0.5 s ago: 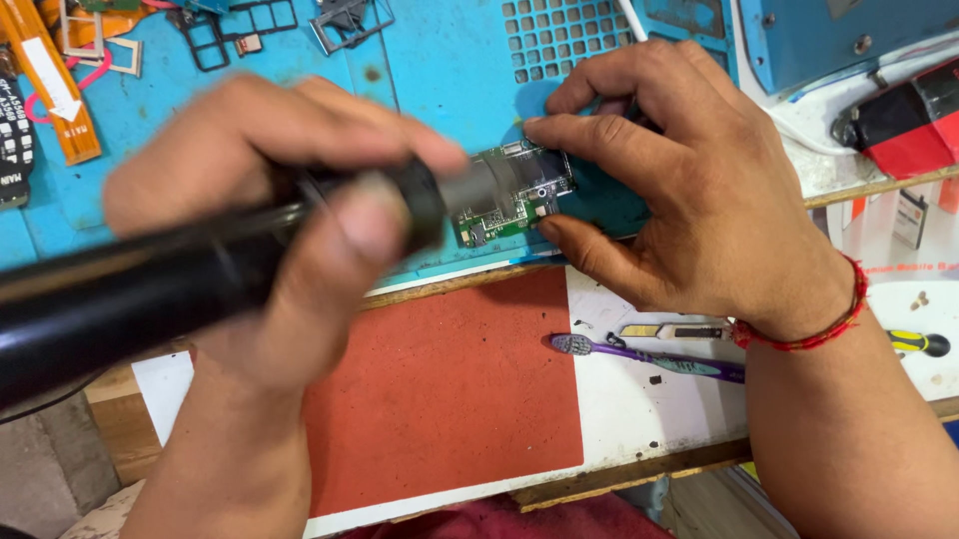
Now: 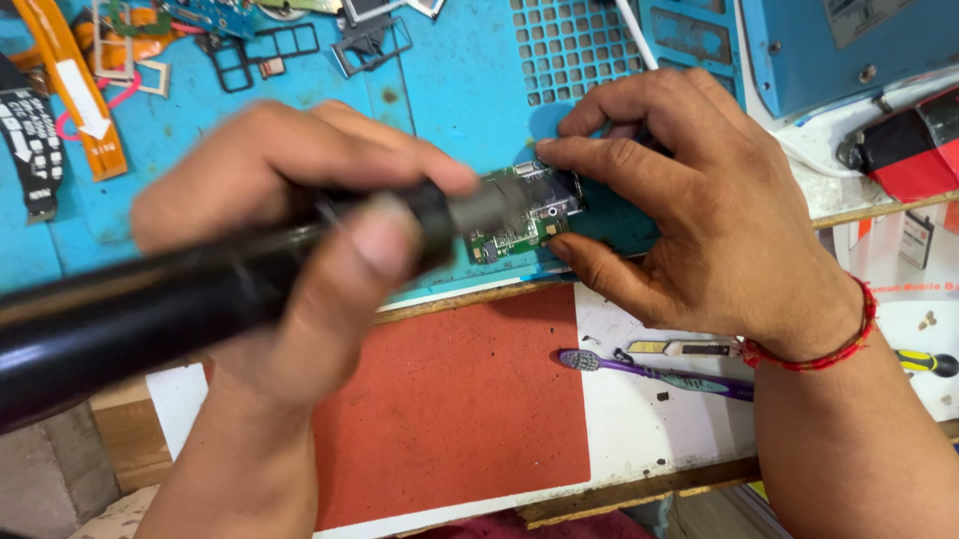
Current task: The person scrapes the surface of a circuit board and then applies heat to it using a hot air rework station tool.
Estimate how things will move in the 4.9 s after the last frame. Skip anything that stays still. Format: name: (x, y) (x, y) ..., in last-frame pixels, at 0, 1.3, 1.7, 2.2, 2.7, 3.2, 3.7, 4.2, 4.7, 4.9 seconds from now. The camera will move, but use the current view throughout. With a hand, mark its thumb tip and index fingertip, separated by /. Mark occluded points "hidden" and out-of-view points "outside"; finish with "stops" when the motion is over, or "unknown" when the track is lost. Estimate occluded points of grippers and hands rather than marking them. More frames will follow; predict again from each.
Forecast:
black hot air gun handpiece: (232, 284) (160, 290) (125, 303) (153, 300) (102, 296) (75, 291) (114, 291) (120, 316) (159, 312) (146, 311)
left hand: (398, 224)/(385, 201) (380, 208)/(387, 184) (372, 206)/(382, 179) (388, 215)/(393, 189) (370, 206)/(377, 185) (342, 198)/(356, 171) (384, 209)/(388, 183) (387, 225)/(385, 201) (382, 242)/(390, 201) (409, 268)/(408, 207)
right hand: (556, 250)/(549, 152) (569, 240)/(553, 142) (555, 237)/(535, 150) (583, 207)/(552, 134) (581, 203)/(556, 138) (580, 199)/(556, 134) (583, 207)/(556, 143) stops

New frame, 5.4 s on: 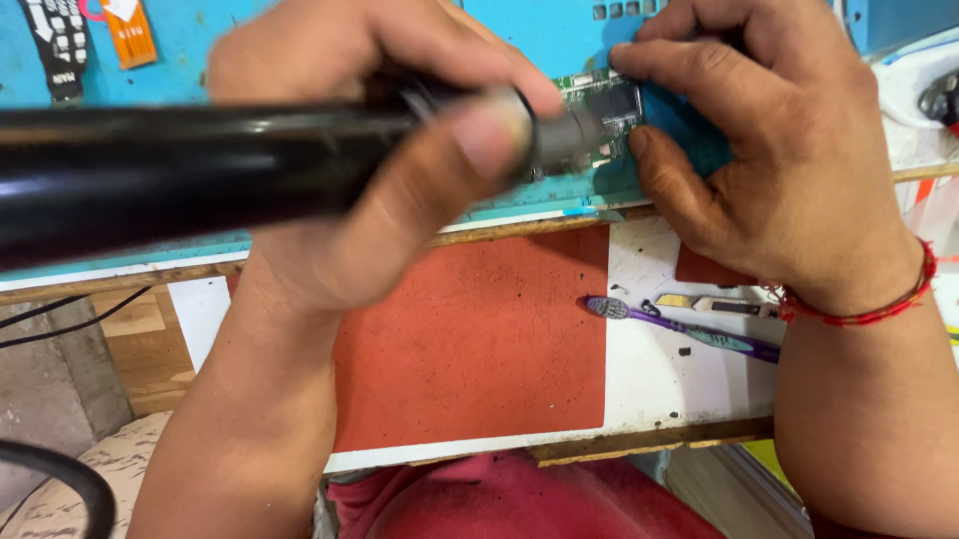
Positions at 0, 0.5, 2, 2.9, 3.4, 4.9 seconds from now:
black hot air gun handpiece: (262, 162) (271, 171) (256, 117) (247, 113) (252, 113) (412, 137)
left hand: (469, 92)/(466, 86) (459, 101)/(469, 99) (362, 67)/(407, 111) (380, 74)/(386, 107) (402, 125)/(404, 134) (375, 95)/(415, 58)
right hand: (651, 138)/(641, 75) (654, 146)/(647, 86) (670, 125)/(659, 80) (657, 115)/(653, 80) (659, 133)/(645, 90) (715, 137)/(714, 45)

